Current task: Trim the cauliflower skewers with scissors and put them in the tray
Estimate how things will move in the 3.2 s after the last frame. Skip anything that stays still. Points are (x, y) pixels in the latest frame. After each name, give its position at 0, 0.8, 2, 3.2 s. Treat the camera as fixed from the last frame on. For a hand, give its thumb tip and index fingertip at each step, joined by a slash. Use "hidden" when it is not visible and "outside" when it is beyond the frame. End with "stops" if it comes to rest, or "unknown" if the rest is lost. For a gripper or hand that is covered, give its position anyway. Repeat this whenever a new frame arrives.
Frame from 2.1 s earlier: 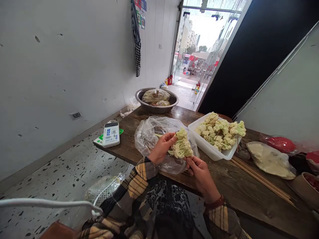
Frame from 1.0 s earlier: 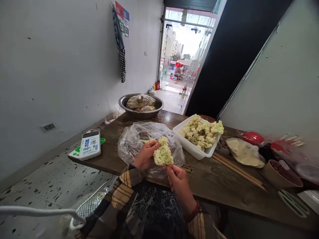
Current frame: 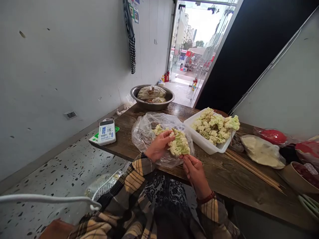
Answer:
cauliflower skewer: (179, 144) (181, 143) (180, 143) (185, 139)
left hand: (178, 137)/(176, 136) (176, 137)/(176, 134) (172, 136)/(175, 134) (188, 152)/(187, 149)
right hand: (184, 156)/(179, 160) (185, 156)/(180, 160) (185, 159)/(182, 157) (189, 153)/(184, 149)

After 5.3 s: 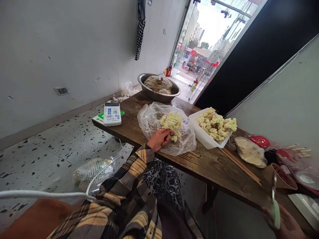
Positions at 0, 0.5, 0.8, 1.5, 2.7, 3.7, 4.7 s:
green-handled scissors: (275, 201) (191, 148) (184, 143) (183, 143) (185, 142) (183, 140) (191, 143)
left hand: (172, 130)/(173, 134) (173, 131)/(174, 135) (172, 129)/(173, 134) (173, 130)/(170, 138) (171, 131)/(170, 139) (169, 131)/(168, 141) (170, 127)/(172, 132)
right hand: (268, 206)/(270, 194) (192, 155)/(192, 144) (186, 151)/(187, 139) (185, 150)/(186, 138) (187, 148)/(186, 138) (187, 145)/(185, 136) (193, 147)/(193, 138)

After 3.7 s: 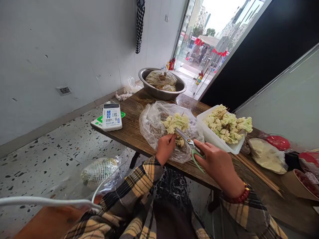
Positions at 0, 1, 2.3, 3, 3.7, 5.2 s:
cauliflower skewer: (177, 124) (177, 123) (188, 127) (184, 139) (182, 135) (183, 133)
green-handled scissors: (191, 145) (201, 147) (208, 149) (202, 158) (241, 153) (198, 155)
left hand: (175, 136)/(175, 146) (177, 132)/(178, 136) (202, 141)/(202, 140) (185, 142)/(182, 136) (183, 139)/(175, 130) (184, 143)/(176, 136)
right hand: (196, 153)/(194, 141) (203, 154)/(203, 143) (204, 154)/(204, 143) (213, 165)/(205, 154) (232, 160)/(236, 146) (205, 169)/(201, 154)

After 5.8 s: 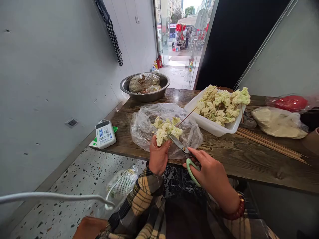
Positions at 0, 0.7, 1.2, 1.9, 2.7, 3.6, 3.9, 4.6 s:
cauliflower skewer: (167, 131) (167, 132) (168, 131) (168, 131) (168, 131) (156, 127) (153, 127) (161, 131)
green-handled scissors: (186, 153) (185, 149) (186, 153) (185, 152) (182, 148) (193, 143) (193, 141) (187, 140)
left hand: (171, 140)/(163, 135) (170, 142)/(164, 136) (170, 140)/(162, 133) (169, 139)/(162, 135) (171, 139)/(164, 136) (155, 132)/(150, 126) (151, 132)/(147, 125) (158, 135)/(156, 127)
right hand: (188, 163)/(187, 149) (190, 158)/(187, 147) (187, 162)/(185, 148) (186, 160)/(184, 149) (183, 157)/(183, 144) (189, 148)/(189, 139) (200, 146)/(196, 137) (196, 147)/(189, 138)

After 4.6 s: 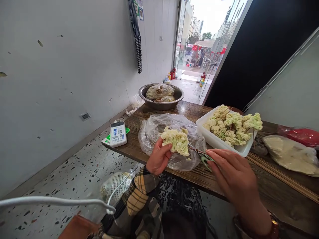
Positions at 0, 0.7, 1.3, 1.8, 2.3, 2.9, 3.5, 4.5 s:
cauliflower skewer: (176, 141) (169, 138) (169, 139) (170, 139) (171, 137) (172, 137) stops
green-handled scissors: (201, 155) (201, 154) (207, 163) (187, 177) (184, 160) (185, 155) (188, 157) (187, 159)
left hand: (174, 144)/(171, 136) (168, 141)/(164, 135) (168, 143)/(164, 136) (168, 144)/(164, 136) (170, 144)/(165, 138) (172, 146)/(167, 138) (173, 146)/(167, 138) (172, 145)/(169, 136)
right hand: (210, 163)/(204, 153) (209, 163)/(206, 154) (215, 170)/(211, 159) (187, 189)/(183, 165) (186, 170)/(186, 157) (191, 167)/(189, 154) (191, 168)/(190, 155) (186, 164)/(186, 154)

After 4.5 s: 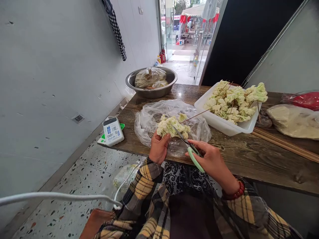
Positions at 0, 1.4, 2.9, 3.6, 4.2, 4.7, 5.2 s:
cauliflower skewer: (171, 127) (168, 126) (176, 133) (185, 132) (183, 120) (182, 115) (180, 119)
green-handled scissors: (188, 145) (186, 143) (213, 125) (203, 134) (200, 128) (195, 130) (216, 138)
left hand: (171, 133)/(166, 125) (168, 133)/(164, 125) (167, 137)/(173, 134) (180, 133)/(177, 116) (192, 131)/(194, 131) (189, 126)/(189, 128) (177, 131)/(175, 139)
right hand: (188, 151)/(187, 141) (188, 149)/(186, 139) (208, 136)/(212, 122) (197, 145)/(201, 130) (192, 136)/(201, 127) (189, 136)/(195, 126) (217, 147)/(218, 131)

